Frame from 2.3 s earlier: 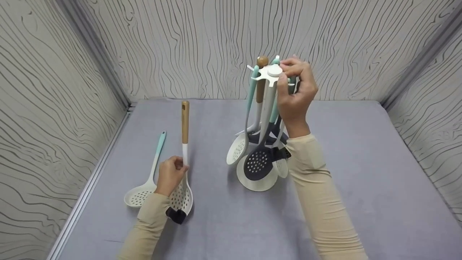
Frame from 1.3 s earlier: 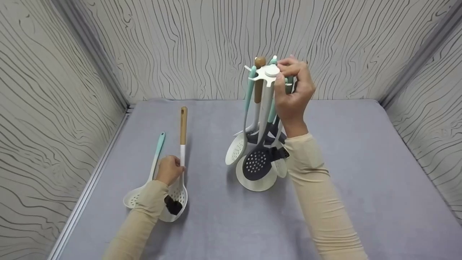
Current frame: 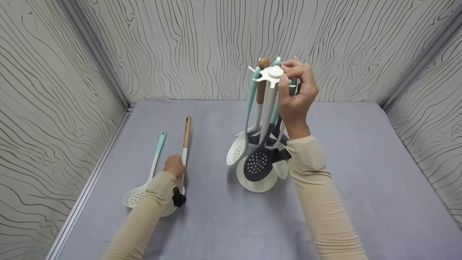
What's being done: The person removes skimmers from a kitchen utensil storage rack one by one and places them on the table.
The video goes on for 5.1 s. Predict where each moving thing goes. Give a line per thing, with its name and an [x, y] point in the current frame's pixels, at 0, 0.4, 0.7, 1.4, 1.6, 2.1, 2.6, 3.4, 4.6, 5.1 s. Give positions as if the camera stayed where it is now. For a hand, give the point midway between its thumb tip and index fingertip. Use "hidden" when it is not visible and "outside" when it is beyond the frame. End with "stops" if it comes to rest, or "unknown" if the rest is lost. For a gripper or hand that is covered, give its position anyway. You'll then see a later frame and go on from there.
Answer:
white slotted spoon with wooden handle: [183, 163] [183, 164] [182, 163] [180, 165] [179, 166] [181, 168] [181, 171] stops
left hand: [187, 172] [188, 172] [187, 171] [186, 174] [185, 174] [185, 176] [186, 180] [195, 175] [225, 188] [230, 193]

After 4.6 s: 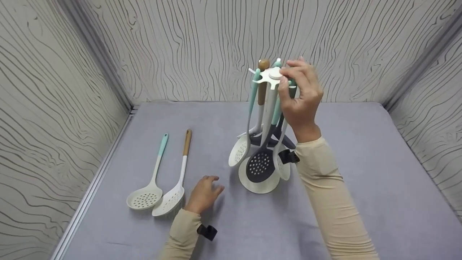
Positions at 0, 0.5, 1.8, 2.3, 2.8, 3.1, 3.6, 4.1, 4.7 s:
left hand: [227, 190] [232, 194] [242, 186] [241, 179] [246, 168] [249, 164] [251, 155] [255, 150] [256, 145]

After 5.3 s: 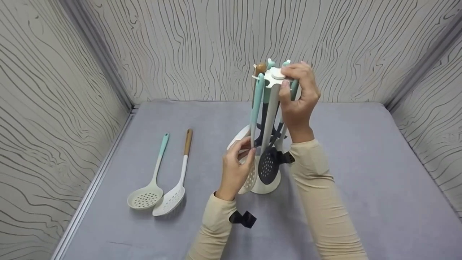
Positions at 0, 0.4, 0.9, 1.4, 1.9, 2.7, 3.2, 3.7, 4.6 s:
cream skimmer with teal handle: [253, 134] [253, 134] [250, 134] [244, 134] [242, 137] [240, 147] [238, 152] [238, 155] [231, 163]
left hand: [260, 150] [259, 150] [257, 148] [252, 148] [250, 151] [248, 159] [246, 163] [246, 165] [238, 172]

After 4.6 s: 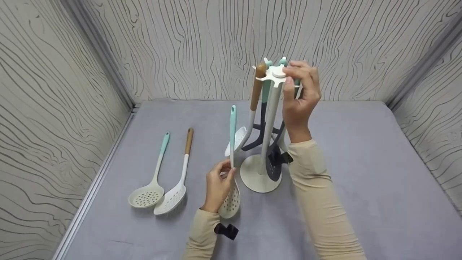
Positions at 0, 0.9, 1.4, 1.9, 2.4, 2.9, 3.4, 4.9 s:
cream skimmer with teal handle: [232, 162] [224, 165] [218, 169] [213, 168] [212, 168] [210, 167] [208, 168] [207, 171]
left hand: [239, 171] [231, 174] [225, 178] [220, 176] [219, 174] [216, 175] [214, 176] [213, 179]

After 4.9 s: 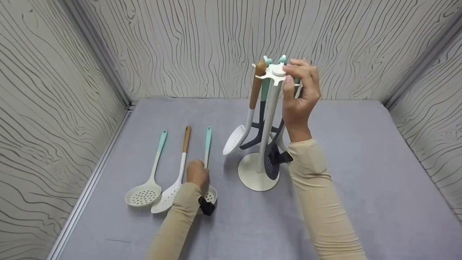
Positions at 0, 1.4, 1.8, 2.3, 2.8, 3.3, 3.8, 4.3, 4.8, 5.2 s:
left hand: [211, 177] [214, 177] [215, 178] [212, 176] [214, 175] [225, 179] [231, 184] [228, 188] [234, 187] [239, 190]
right hand: [292, 81] [291, 81] [290, 80] [291, 79] [292, 79] [288, 79] [282, 79] [287, 77] [292, 78] [292, 78]

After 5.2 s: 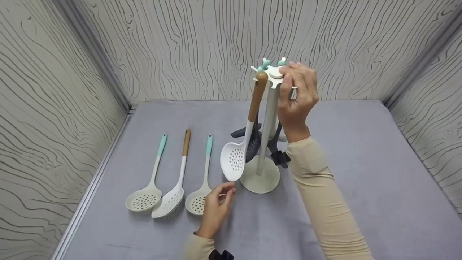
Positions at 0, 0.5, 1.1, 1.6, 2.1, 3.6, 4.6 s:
left hand: [239, 193] [240, 183] [246, 173] [247, 152] [249, 142] [255, 143] [253, 142]

